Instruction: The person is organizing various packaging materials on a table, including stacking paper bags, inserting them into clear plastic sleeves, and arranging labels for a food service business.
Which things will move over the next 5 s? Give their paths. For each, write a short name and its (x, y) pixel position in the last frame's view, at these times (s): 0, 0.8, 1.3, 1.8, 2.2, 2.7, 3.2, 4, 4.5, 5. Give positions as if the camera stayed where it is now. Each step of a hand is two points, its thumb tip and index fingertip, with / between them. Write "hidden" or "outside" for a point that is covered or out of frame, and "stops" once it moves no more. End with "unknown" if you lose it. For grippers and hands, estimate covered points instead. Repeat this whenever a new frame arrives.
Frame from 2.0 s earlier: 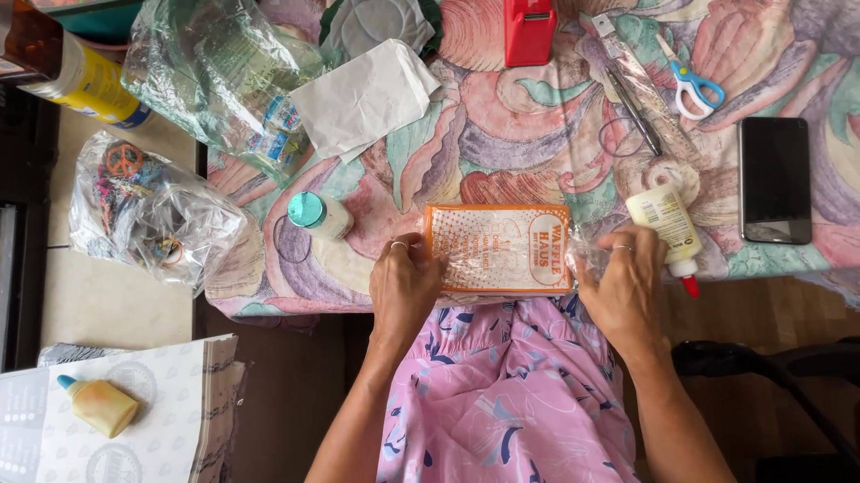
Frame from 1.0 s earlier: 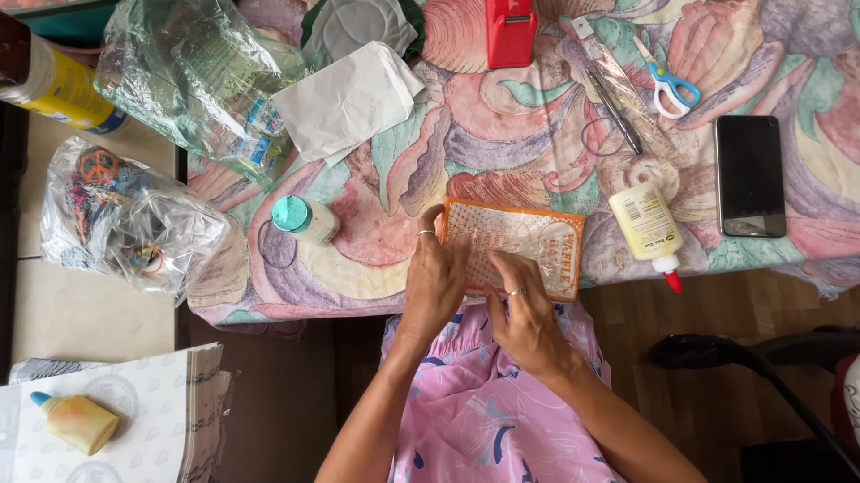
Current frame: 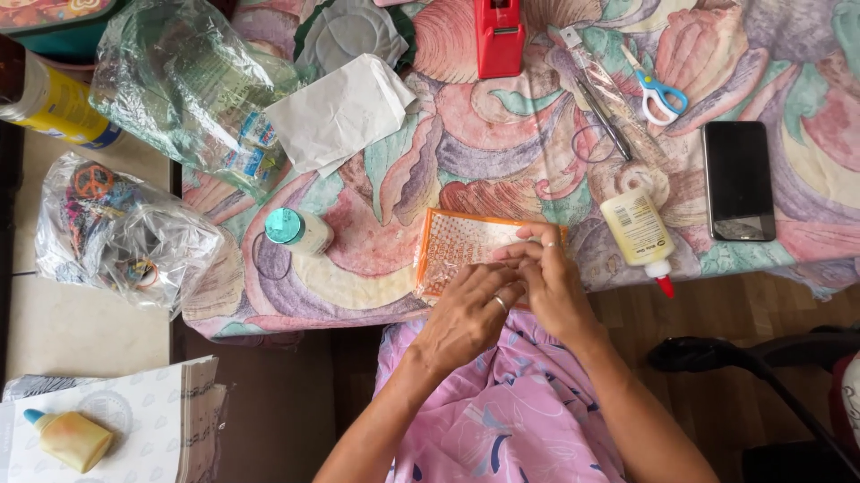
orange waffle bags in plastic wrap: (488, 255) (481, 251) (470, 241) (471, 231) (451, 206) (463, 182) (464, 195) (479, 188) (376, 254) (221, 263)
purple rubber band: (593, 144) (569, 171) (555, 187) hidden hidden hidden (476, 197) (469, 177) (335, 260) (176, 263)
left hand: (515, 289)/(526, 276) (492, 285)/(498, 273) (469, 276)/(483, 271) (500, 273)/(482, 273) (467, 241)/(476, 211) (459, 201)/(459, 183) (468, 192)/(480, 164) (414, 184)/(411, 171) (268, 295)/(278, 288) (36, 476)/outside
right hand: (523, 261)/(514, 237) (620, 129)/(620, 121) (579, 213)/(567, 194) (582, 232)/(552, 217) (585, 217)/(581, 196) (508, 177)/(524, 155) (476, 199)/(499, 164) (594, 173)/(623, 155) (321, 254)/(329, 224) (141, 285)/(137, 256)

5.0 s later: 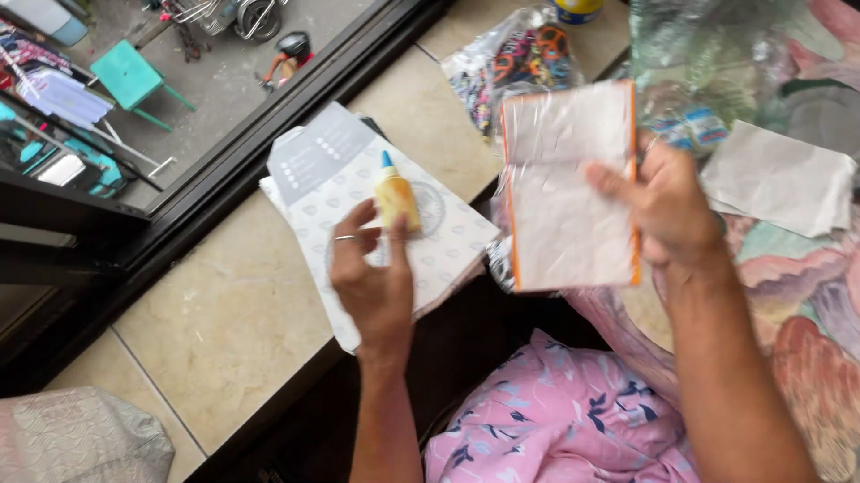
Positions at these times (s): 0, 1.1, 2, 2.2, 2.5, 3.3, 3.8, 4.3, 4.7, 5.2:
orange waffle bags in plastic wrap: (570, 188) (454, 109) stops
purple rubber band: (567, 162) (437, 90) stops
small yellow glue bottle with blue tip: (395, 201) (464, 100) (479, 118) stops
stack of unfolded pale printed sheets: (376, 221) (376, 221) (376, 224) (377, 226) (377, 224) (350, 247) (339, 248) (342, 235) stops
stack of folded shawarma bags: hidden hidden hidden hidden hidden hidden (438, 208) (469, 207) (456, 202) (484, 195)
stack of folded shawarma bags: hidden hidden hidden hidden hidden (395, 173) (476, 196) (577, 241) (587, 240) (713, 353)
clear plastic sleeve: hidden hidden hidden hidden hidden hidden (503, 241) (600, 291) (601, 291) (701, 382)
left hand: (409, 219)/(375, 203) (349, 238)/(270, 235) (358, 256)/(320, 277) (353, 259)/(319, 280) (352, 256)/(325, 278) (308, 272)/(297, 289) (306, 277)/(298, 298) (445, 167)/(408, 113) (432, 168)/(402, 138) (430, 159)/(416, 120)
right hand: (586, 167)/(597, 143) (463, 121)/(471, 91) (446, 222)/(475, 221) (449, 225)/(470, 225) (443, 210)/(455, 215) (447, 234)/(449, 234) (554, 225)/(558, 206) (705, 249)/(705, 235) (709, 254)/(705, 237) outside

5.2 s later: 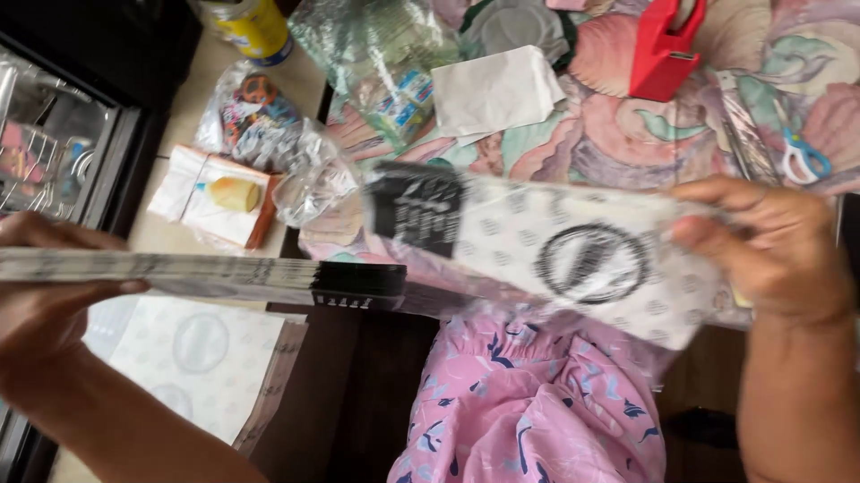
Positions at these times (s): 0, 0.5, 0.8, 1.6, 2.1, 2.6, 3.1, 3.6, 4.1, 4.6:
stack of folded shawarma bags: (228, 275) (461, 185) (491, 170) (460, 146) (379, 136) (475, 169) (466, 166) stops
stack of folded shawarma bags: (551, 252) (611, 241) (611, 234) (611, 235) (601, 223) stops
clear plastic sleeve: (537, 288) (587, 267) (594, 262) (596, 266) (584, 249) stops
white bottle with teal cap: hidden hidden hidden hidden (440, 178) (608, 100) stops
greenish plastic bag with small boxes: (376, 67) (376, 67) (376, 67) (376, 67) (376, 67) (376, 67) (376, 67) (378, 34) (380, 48) (380, 48)
folded white paper: (496, 93) (496, 93) (496, 93) (496, 93) (496, 93) (496, 93) (496, 93) (470, 94) (423, 39) (387, 189)
clear bag of colorful bands: (275, 141) (275, 141) (275, 141) (275, 141) (275, 141) (275, 141) (275, 141) (275, 141) (275, 141) (261, 128)
left hand: (143, 284)/(100, 263) (373, 200)/(350, 184) (411, 211)/(389, 214) (381, 188)/(364, 185) (301, 201)/(293, 207) (421, 189)/(392, 201) (372, 75)/(315, 67) (332, 33)/outside (374, 180)/(378, 177) (298, 204)/(296, 198)
right hand: (670, 227)/(669, 194) (691, 235)/(692, 213) (660, 229)/(657, 191) (620, 233)/(647, 178) (429, 201)/(437, 158) (586, 114)/(624, 82) (518, 77)/(488, 39) (502, 86)/(488, 54) (469, 39)/(467, 27) (412, 161)/(408, 154)

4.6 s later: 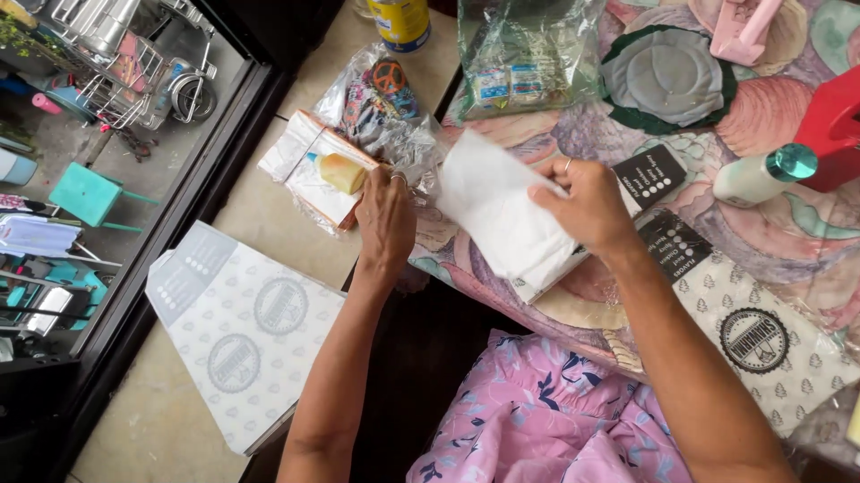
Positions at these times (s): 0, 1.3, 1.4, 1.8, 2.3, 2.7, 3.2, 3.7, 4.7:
orange waffle bags in plastic wrap: (320, 169) (320, 169) (320, 169) (320, 169) (320, 169) (320, 173) (298, 196) stops
purple rubber band: (305, 153) (305, 153) (305, 153) (305, 153) (305, 153) (320, 165) (293, 172) stops
small yellow glue bottle with blue tip: (340, 172) (340, 172) (340, 172) (340, 172) (340, 172) (330, 188) (308, 206) stops
folded white paper: (505, 215) (451, 195) (442, 213) (451, 158) (407, 145) (437, 156) (506, 152) (388, 95) (381, 121)
clear bag of colorful bands: (386, 114) (377, 107) (380, 107) (399, 127) (402, 128) (416, 138) (460, 137) (368, 99) (366, 120)
left hand: (398, 196)/(398, 189) (390, 186)/(398, 155) (393, 187)/(403, 148) (446, 209)/(474, 170) (439, 195)/(417, 168) (364, 207)/(293, 156) (539, 214)/(534, 184) (421, 170)/(417, 162) (693, 329)/(734, 263)
right hand: (532, 189)/(529, 180) (491, 195)/(483, 174) (477, 204)/(467, 187) (483, 142)/(478, 130) (437, 130)/(452, 104) (504, 171)/(507, 181) (677, 183)/(671, 166) (732, 325)/(772, 270) outside

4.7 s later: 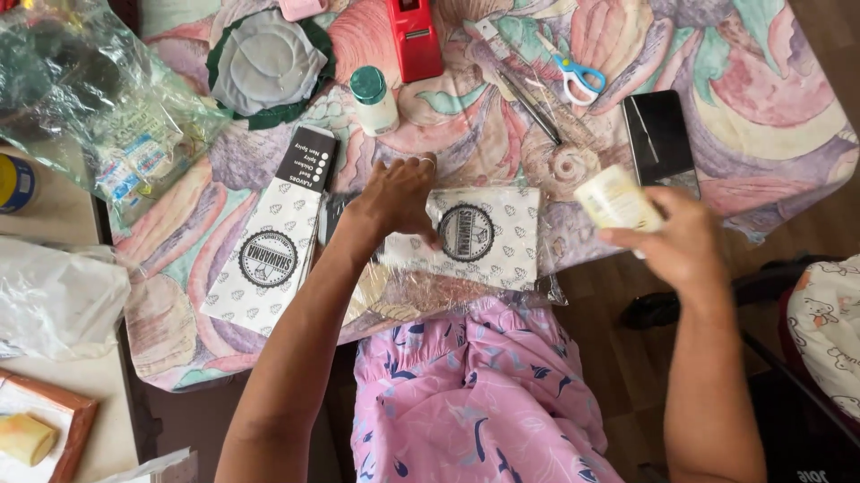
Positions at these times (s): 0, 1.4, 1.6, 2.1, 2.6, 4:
stack of folded shawarma bags: (450, 232) (422, 199) stops
clear plastic sleeve: (450, 262) (451, 171) (394, 171) stops
white bottle with teal cap: (374, 101) (374, 101) (374, 101) (374, 101) (379, 101) (333, 49)
glue bottle with red tip: (619, 205) (738, 145) stops
gray and green fabric flower mat: (269, 67) (269, 67) (269, 67) (280, 65) (278, 65) (241, 86)
left hand: (442, 249)/(433, 176) (414, 134)/(357, 119) (400, 114)/(338, 83) (275, 69)/(244, 73) (241, 69)/(222, 69) (373, 210)/(329, 209)
right hand: (607, 233)/(638, 196) (546, 183)/(551, 167) (534, 174)/(541, 159) (363, 135)/(377, 55) (365, 124)/(380, 74) (392, 126)/(391, 86)

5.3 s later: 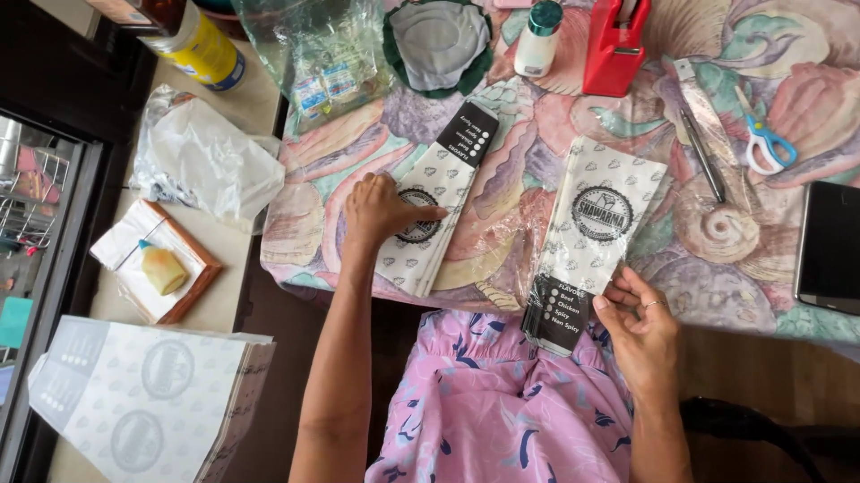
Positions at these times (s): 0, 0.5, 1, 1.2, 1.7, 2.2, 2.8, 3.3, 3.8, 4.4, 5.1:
stack of folded shawarma bags: (433, 199) (392, 207) (306, 242) (294, 223) (200, 297) (158, 383) (163, 376) stops
stack of folded shawarma bags: (594, 239) (595, 236) (595, 235) (596, 234) (595, 236) (597, 239) (591, 257) (502, 245) (503, 254) (561, 295) (620, 239)
clear plastic sleeve: (567, 241) (568, 241) (567, 240) (567, 241) (565, 244) (572, 244) (571, 254) (490, 254) (485, 259) (340, 191) (316, 173)
left hand: (443, 216)/(393, 191) (398, 219)/(395, 217) (306, 248)/(317, 247) (305, 227)/(318, 232) (223, 290)/(212, 277) (133, 392)/(177, 365) (526, 268)/(501, 253) (440, 201)/(407, 195) (433, 217)/(401, 216) (364, 188)/(316, 193) (345, 215)/(323, 192)
right hand: (597, 301)/(631, 270) (602, 303)/(627, 270) (600, 303)/(625, 271) (602, 302)/(625, 271) (603, 303)/(625, 273) (600, 315)/(624, 286) (575, 359)/(603, 304) (653, 324)/(618, 289) (643, 328)/(610, 292) (661, 353)/(661, 336) (692, 321)/(687, 307)

